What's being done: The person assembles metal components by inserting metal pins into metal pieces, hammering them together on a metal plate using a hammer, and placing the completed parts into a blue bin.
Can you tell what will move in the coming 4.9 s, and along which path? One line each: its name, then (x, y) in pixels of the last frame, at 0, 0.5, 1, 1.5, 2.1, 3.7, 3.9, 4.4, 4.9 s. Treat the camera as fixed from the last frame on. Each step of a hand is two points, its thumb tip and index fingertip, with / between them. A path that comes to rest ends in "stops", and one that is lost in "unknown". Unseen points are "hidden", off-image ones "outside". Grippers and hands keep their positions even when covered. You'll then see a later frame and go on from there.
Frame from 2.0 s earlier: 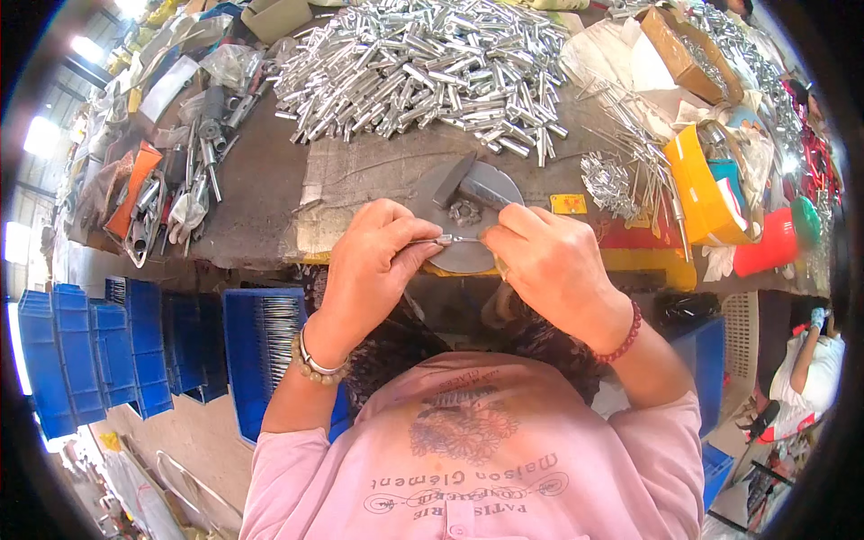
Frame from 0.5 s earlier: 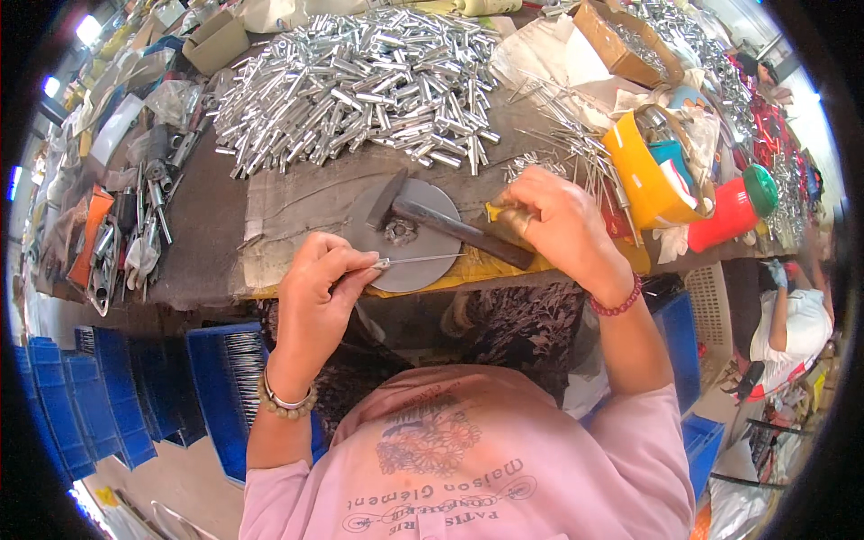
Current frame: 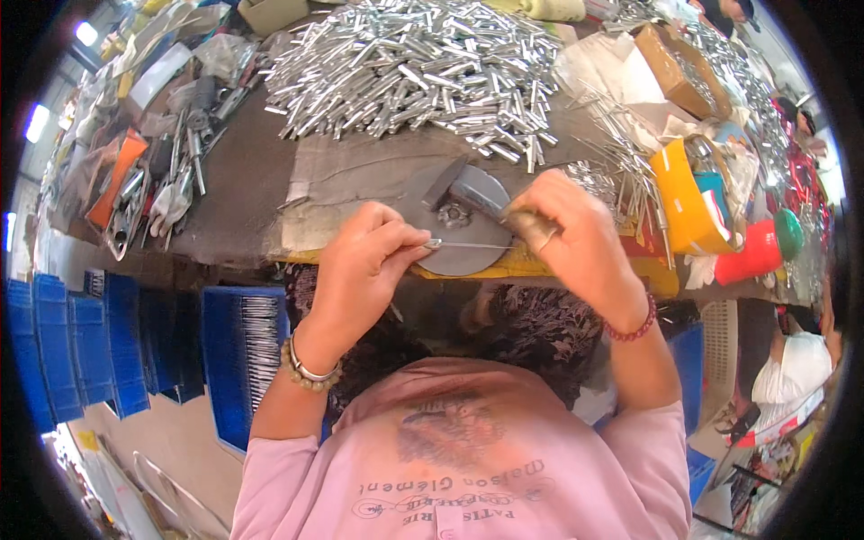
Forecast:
hammer: (482, 193) (482, 193) (480, 193) (483, 239) (502, 204) (491, 200) stops
silver metal tube: (428, 244) (431, 241) (432, 239) (428, 240) hidden (356, 241) (253, 311) hidden hidden
thin metal rod: (474, 246) (475, 243) (476, 241) hidden hidden (388, 300) (285, 327) hidden hidden
left hand: (417, 251)/(418, 238) (421, 251)/(421, 237) (423, 250)/(419, 236) (423, 250)/(420, 237) (446, 244)/(436, 240) (361, 275)/(327, 235) (264, 319)/(245, 311) (264, 325)/(252, 327) (191, 284)/(193, 284)
right hand: (520, 219)/(521, 212) (456, 236)/(456, 233) (520, 222)/(514, 193) (531, 282)/(512, 243) (537, 234)/(521, 197) (476, 292)/(462, 269) (496, 245)/(491, 223) (504, 242)/(505, 223) (481, 268)/(474, 253)

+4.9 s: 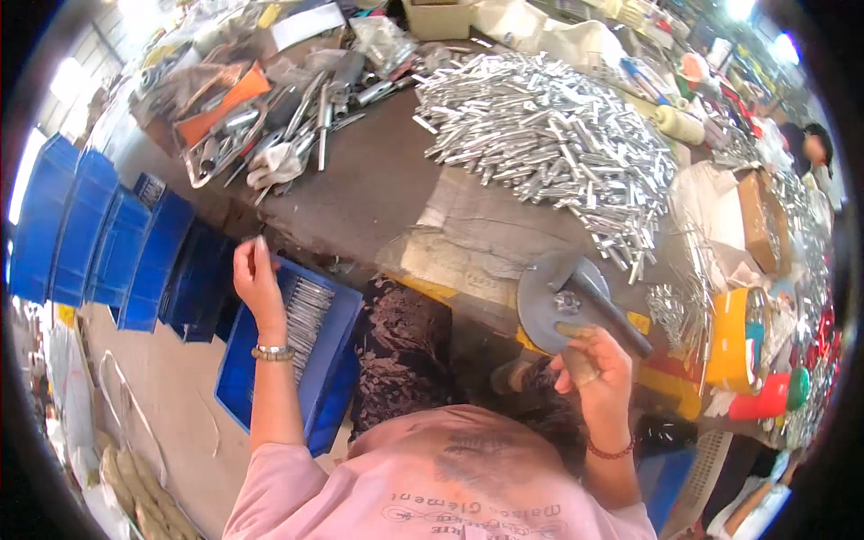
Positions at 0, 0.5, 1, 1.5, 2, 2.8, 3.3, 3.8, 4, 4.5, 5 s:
silver metal tube: hidden hidden (515, 274) (532, 308) (533, 311) (529, 311) (529, 313) (531, 314) (534, 313) stops
thin metal rod: hidden hidden hidden (656, 280) (567, 326) (552, 319) (568, 325) (570, 326) (573, 325) (564, 324) (556, 320)
left hand: (263, 242)/(264, 242) (471, 176)/(471, 157) (494, 281)/(503, 249) (517, 315)/(537, 304) (521, 315)/(531, 301) (519, 318)/(528, 304) (514, 313)/(528, 303) (519, 316)/(529, 304) (525, 315)/(531, 304) stops
right hand: (566, 349)/(564, 333) (549, 369)/(545, 344) (683, 283)/(682, 260) (642, 298)/(646, 279) (587, 342)/(587, 344) (572, 340)/(571, 339) (656, 328)/(657, 324) (663, 322)/(665, 313) (644, 315)/(645, 308) (586, 317)/(591, 307) (571, 315)/(576, 302)

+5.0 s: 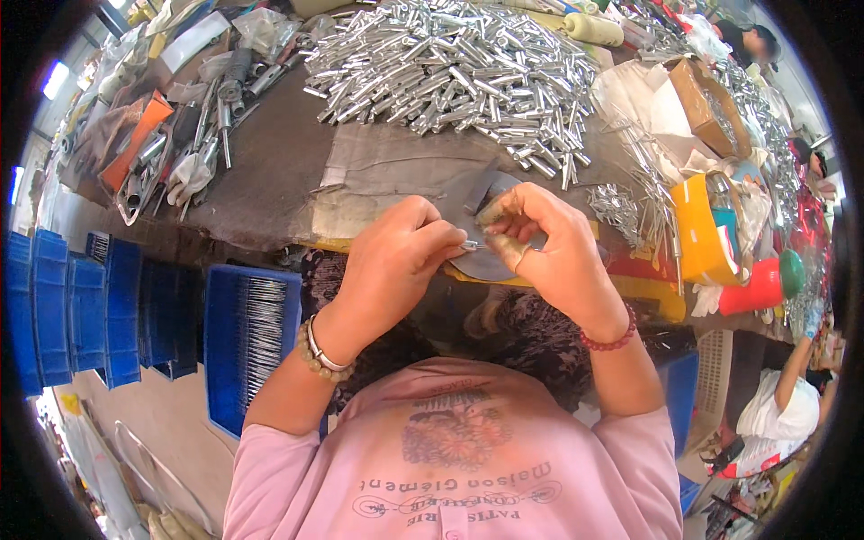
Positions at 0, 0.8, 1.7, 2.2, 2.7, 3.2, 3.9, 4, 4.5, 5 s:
hammer: (502, 186) (502, 186) (511, 253) (530, 211) stops
silver metal tube: (466, 246) (463, 242) (456, 240) (463, 245) (467, 252) (383, 239) hidden hidden hidden hidden
thin metal rod: (486, 247) hidden (524, 242) (498, 255) (479, 298) (406, 302) hidden hidden hidden hidden
left hand: (452, 249)/(455, 235) (453, 250)/(452, 239) (451, 250)/(455, 233) (450, 251)/(457, 231) (449, 274)/(439, 229) (391, 268)/(359, 223) (262, 321)/(249, 322) (259, 317)/(247, 318) (194, 262)/(200, 263) (336, 123)/(339, 98)
right hand: (498, 237)/(499, 222) (480, 243)/(467, 217) (542, 295)/(527, 272) (531, 270)/(524, 254) (484, 331)/(478, 315) (496, 298)/(494, 274) (537, 246)/(537, 225) (537, 248)/(537, 226) (510, 273)/(504, 257) (494, 289)/(489, 273)

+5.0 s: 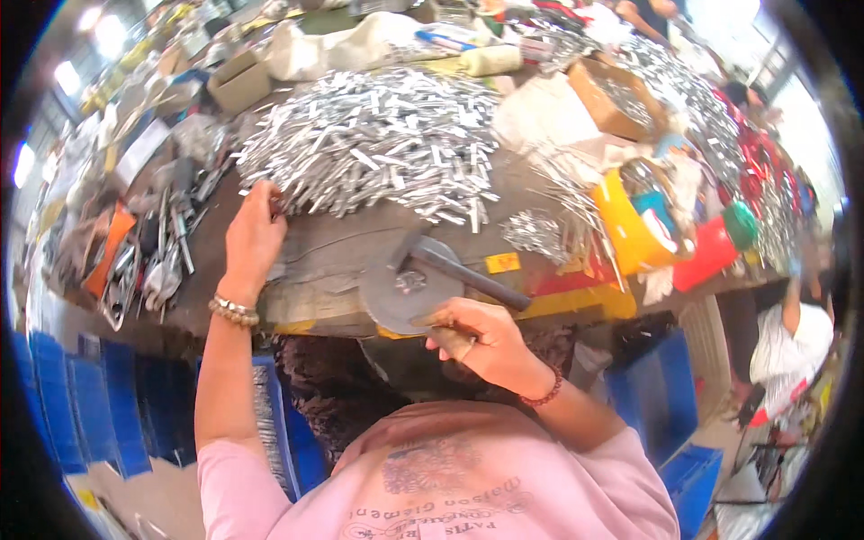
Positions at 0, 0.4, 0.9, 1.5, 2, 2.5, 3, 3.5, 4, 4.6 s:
silver metal tube: hidden (289, 232) (383, 307) (387, 307) (396, 308) stops
left hand: (276, 218)/(274, 195) (291, 239)/(279, 209) (379, 316)/(379, 303) (388, 316)/(382, 304) (388, 316)/(385, 303) (381, 319)/(383, 307) (389, 316)/(385, 307) (390, 316)/(388, 306) (389, 318)/(389, 305) (379, 323)/(376, 314)
right hand: (433, 339)/(425, 327) (552, 213)/(546, 206) (561, 205)/(554, 196) (447, 306)/(442, 305) (442, 308)/(438, 307) (521, 229)/(517, 228) (500, 231)/(500, 221) (421, 295)/(396, 276) (416, 299)/(387, 271) (401, 320)/(385, 300)

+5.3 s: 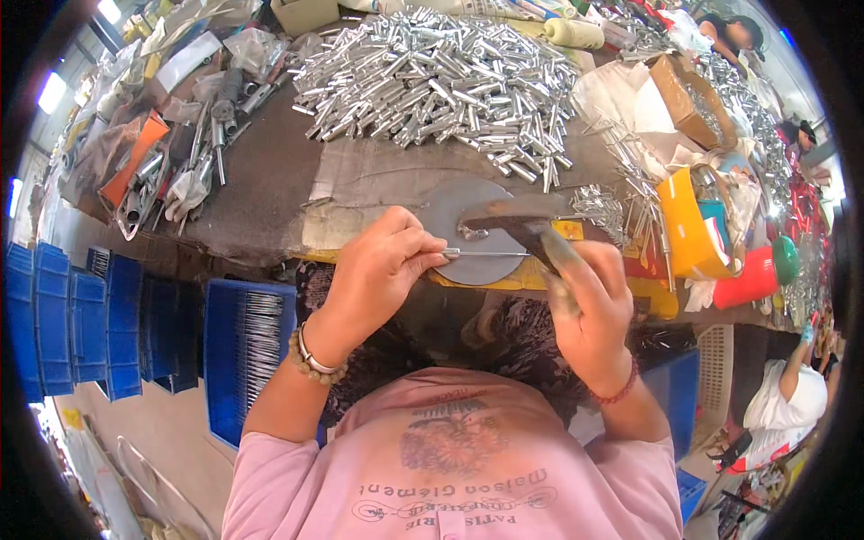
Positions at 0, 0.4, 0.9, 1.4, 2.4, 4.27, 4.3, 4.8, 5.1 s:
hammer: (535, 243) (516, 243) (505, 232) (510, 208) stops
silver metal tube: (448, 252) (447, 253) (446, 255) (442, 258) (257, 351) hidden hidden hidden hidden
thin metal rod: (493, 254) (483, 250) (489, 254) (466, 301) (290, 360) hidden hidden hidden hidden
thin metal rod: hidden hidden hidden hidden hidden (545, 218) (531, 228) (479, 255) (475, 252)
left hand: (434, 259)/(436, 244) (434, 261)/(436, 246) (434, 260)/(436, 247) (427, 274)/(423, 237) (265, 347)/(254, 344) (430, 242)/(428, 224) (440, 256)/(438, 239) stops
right hand: (545, 277)/(541, 248) (541, 284)/(532, 246) (538, 265)/(525, 235) (477, 330)/(480, 312) (516, 264)/(512, 243) (565, 233)/(561, 226) (554, 241)/(551, 235) (510, 269)/(505, 265) (507, 267)/(505, 265)

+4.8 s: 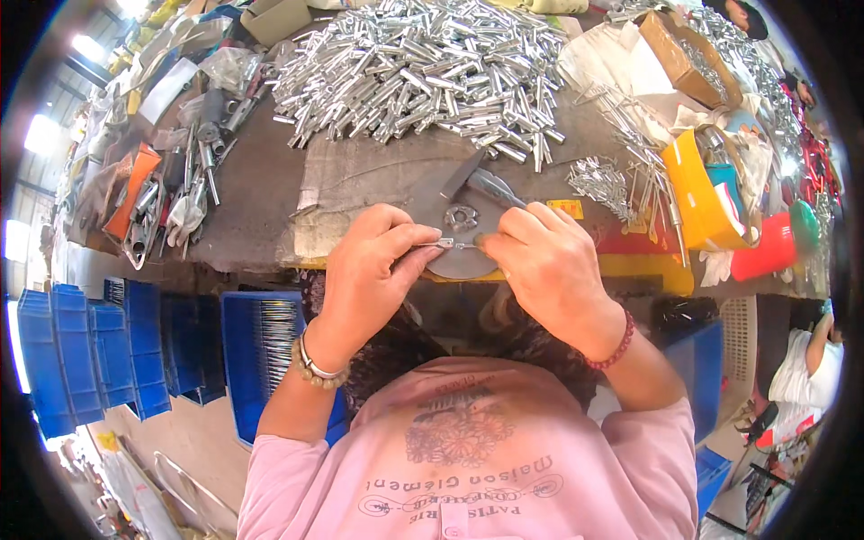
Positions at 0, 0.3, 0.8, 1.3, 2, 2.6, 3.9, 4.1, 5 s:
silver metal tube: (439, 243) (439, 243) (435, 249) (437, 248) hidden hidden (440, 250) (440, 254) (359, 256)
thin metal rod: (470, 246) (465, 243) (463, 246) (483, 242) hidden hidden (475, 250) (472, 268) (392, 311)
left hand: (433, 253)/(429, 237) (433, 253)/(431, 236) (425, 258)/(425, 245) (426, 259)/(426, 246) (428, 252)/(428, 242) (430, 249)/(427, 242) (428, 256)/(428, 244) (427, 259)/(429, 242) (370, 282)/(342, 246)
right hand: (504, 258)/(497, 254) (500, 256)/(498, 254) (492, 251)/(488, 245) (579, 182)/(577, 177) (452, 234)/(419, 207) (450, 243)/(418, 210) (516, 257)/(513, 242) (507, 291)/(515, 280) (486, 292)/(477, 266)

